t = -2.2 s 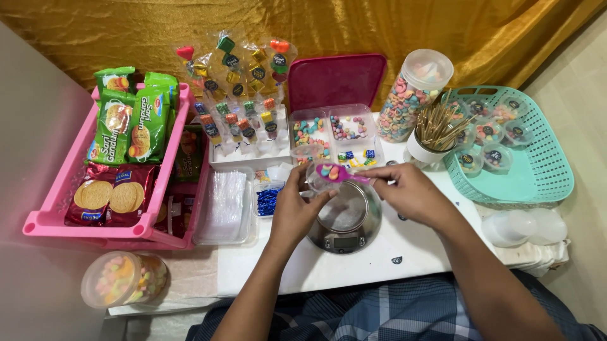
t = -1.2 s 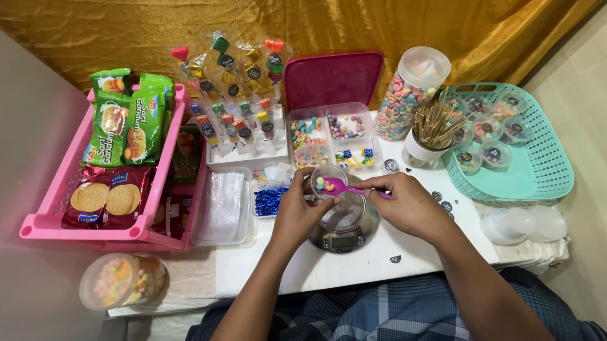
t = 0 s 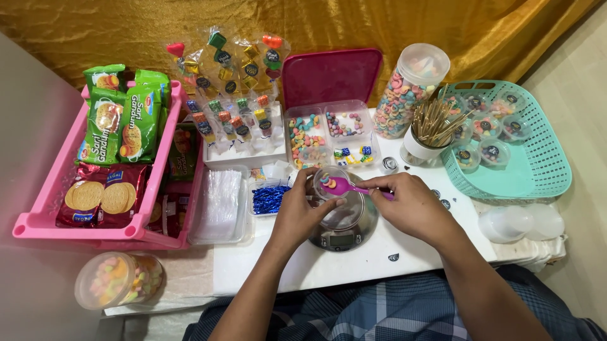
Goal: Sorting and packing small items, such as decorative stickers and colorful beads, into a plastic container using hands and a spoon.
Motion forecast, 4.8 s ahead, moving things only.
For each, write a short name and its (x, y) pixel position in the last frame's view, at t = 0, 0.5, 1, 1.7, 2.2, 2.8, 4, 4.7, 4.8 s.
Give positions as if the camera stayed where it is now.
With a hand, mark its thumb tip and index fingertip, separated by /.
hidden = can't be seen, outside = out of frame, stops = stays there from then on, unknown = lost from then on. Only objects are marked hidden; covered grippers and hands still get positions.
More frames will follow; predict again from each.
magenta plastic spoon: (352, 188) (353, 187) (355, 187) (354, 187) (351, 190) (347, 177) (322, 135) stops
right hand: (376, 191)/(360, 186) (378, 191)/(362, 186) (379, 192)/(363, 188) (377, 196)/(362, 187) (381, 202)/(363, 194) (380, 192)/(359, 181) (340, 140)/(325, 133) (341, 144)/(330, 136) (344, 142)/(334, 134)

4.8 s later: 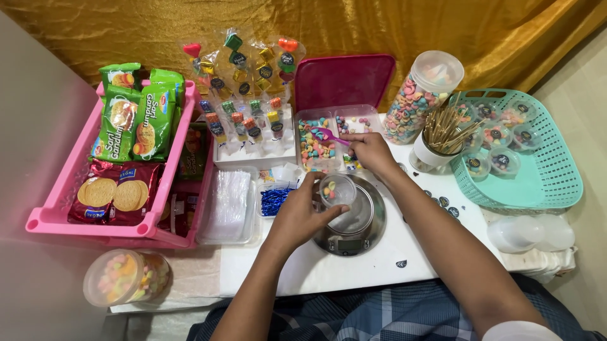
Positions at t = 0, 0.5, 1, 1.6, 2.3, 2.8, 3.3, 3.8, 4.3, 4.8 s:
magenta plastic spoon: (334, 138) (357, 160) (360, 189) (369, 189) (377, 187) (375, 188) (369, 194) (364, 192) (367, 160) (334, 122)
small clear plastic cup with hinged lid: (337, 191) (329, 182) (336, 184) (341, 186) (342, 187) (342, 189) (342, 188) (342, 188) (337, 184) (336, 182)
left hand: (345, 211)/(325, 179) (340, 200)/(314, 170) (347, 205)/(323, 173) (349, 206)/(330, 172) (351, 210)/(330, 175) (351, 209)/(331, 175) (351, 211)/(332, 176) (351, 212)/(332, 175) (345, 204)/(325, 170) (344, 203)/(327, 166)
right hand: (352, 146)/(343, 138) (388, 167)/(370, 157) (391, 188)/(366, 181) (403, 195)/(379, 187) (409, 196)/(390, 187) (408, 205)/(385, 194) (400, 210)/(380, 203) (396, 209)/(373, 200) (409, 188)/(384, 171) (349, 147)/(337, 130)

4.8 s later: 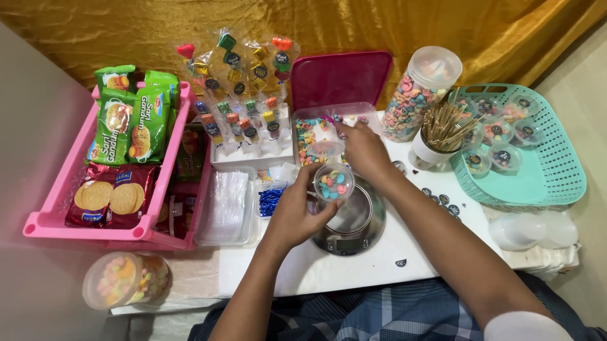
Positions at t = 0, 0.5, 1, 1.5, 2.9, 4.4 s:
magenta plastic spoon: (332, 120) (330, 131) (327, 141) (324, 153) (336, 148) (356, 178)
small clear plastic cup with hinged lid: (334, 182) (333, 181) (299, 161) (296, 161) (304, 163) (320, 175)
left hand: (342, 203)/(324, 166) (341, 204)/(323, 166) (313, 180)/(285, 149) (310, 179)/(281, 149) (315, 182)/(289, 151) (331, 196)/(308, 164)
right hand: (348, 146)/(336, 128) (337, 145)/(325, 139) (366, 180)/(347, 175) (351, 172)/(333, 159) (353, 157)/(339, 149) (388, 183)/(361, 174)

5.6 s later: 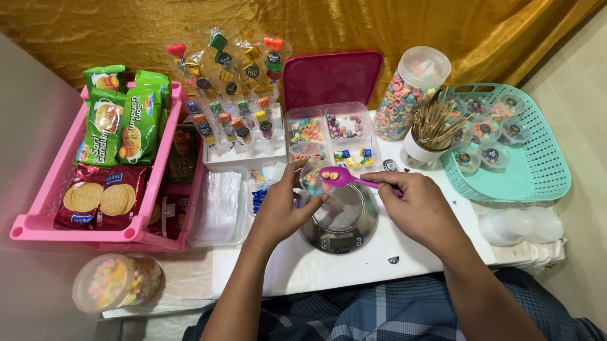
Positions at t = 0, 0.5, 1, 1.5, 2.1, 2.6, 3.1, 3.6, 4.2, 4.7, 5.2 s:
magenta plastic spoon: (354, 179) (355, 179) (355, 179) (346, 159) (318, 126) (322, 134) (322, 136) (340, 138) (348, 168) stops
small clear plastic cup with hinged lid: (318, 177) (319, 180) (320, 179) (318, 178) (292, 155) (295, 156) (293, 156) (298, 159) (316, 171) stops
left hand: (327, 199)/(308, 165) (328, 202)/(309, 167) (327, 201)/(310, 166) (327, 200)/(308, 165) (300, 169)/(273, 136) (304, 171)/(278, 139) (303, 171)/(276, 138) (309, 174)/(283, 145) (326, 190)/(306, 159) stops
right hand: (387, 187)/(362, 179) (388, 187)/(366, 179) (389, 190)/(366, 181) (384, 178)/(359, 162) (335, 138)/(321, 128) (341, 139)/(325, 134) (341, 146)/(325, 136) (364, 143)/(348, 132) (383, 177)/(356, 168) stops

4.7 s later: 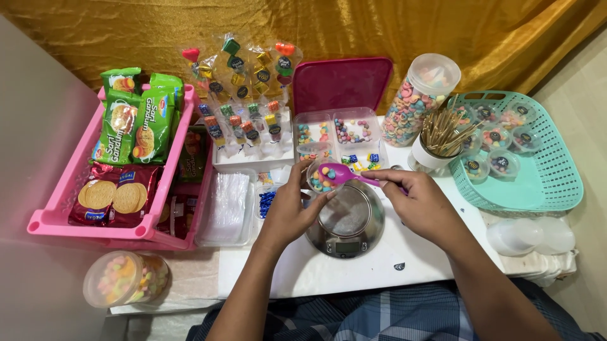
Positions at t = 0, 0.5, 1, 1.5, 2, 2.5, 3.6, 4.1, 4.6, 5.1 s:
magenta plastic spoon: (354, 176) (357, 177) (360, 175) (364, 138) (318, 129) (329, 142) (367, 153) (366, 177) stops
small clear plastic cup with hinged lid: (324, 176) (326, 178) (329, 179) (314, 165) (289, 153) (291, 155) (315, 166) (336, 178) stops
left hand: (334, 194)/(314, 163) (336, 195)/(317, 163) (337, 196)/(318, 164) (320, 184)/(299, 152) (293, 169)/(268, 135) (297, 170)/(271, 134) (321, 182)/(300, 150) (341, 194)/(325, 159) (344, 198)/(329, 162) (344, 197)/(329, 162)
right hand: (387, 183)/(361, 173) (389, 185)/(362, 174) (394, 187)/(370, 174) (386, 151)/(369, 137) (337, 135)/(322, 130) (345, 148)/(332, 142) (394, 156)/(376, 145) (398, 186)/(374, 177) stops

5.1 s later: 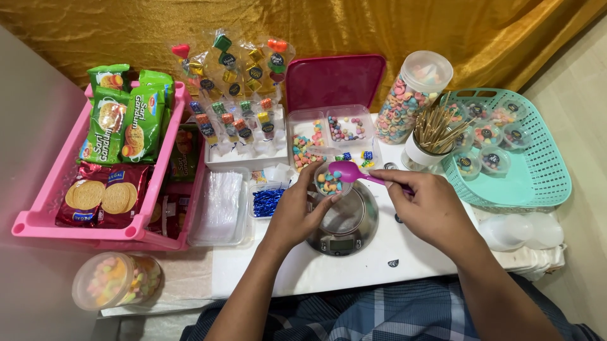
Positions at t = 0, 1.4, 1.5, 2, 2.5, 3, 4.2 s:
magenta plastic spoon: (362, 175) (320, 153) (322, 144) (323, 146) (327, 152) (337, 149) (341, 158)
small clear plastic cup with hinged lid: (332, 179) (286, 152) (286, 152) (289, 152) (292, 154) (294, 156) (316, 167)
left hand: (338, 196)/(324, 160) (295, 168)/(267, 136) (295, 168)/(266, 136) (296, 169)/(269, 136) (298, 169)/(271, 136) (300, 171)/(274, 138) (326, 182)/(304, 151)
right hand: (396, 185)/(373, 175) (346, 164)/(328, 160) (348, 161)/(329, 152) (343, 155)/(329, 148) (345, 162)/(329, 155) (356, 156)/(345, 147) (370, 168)/(350, 156)

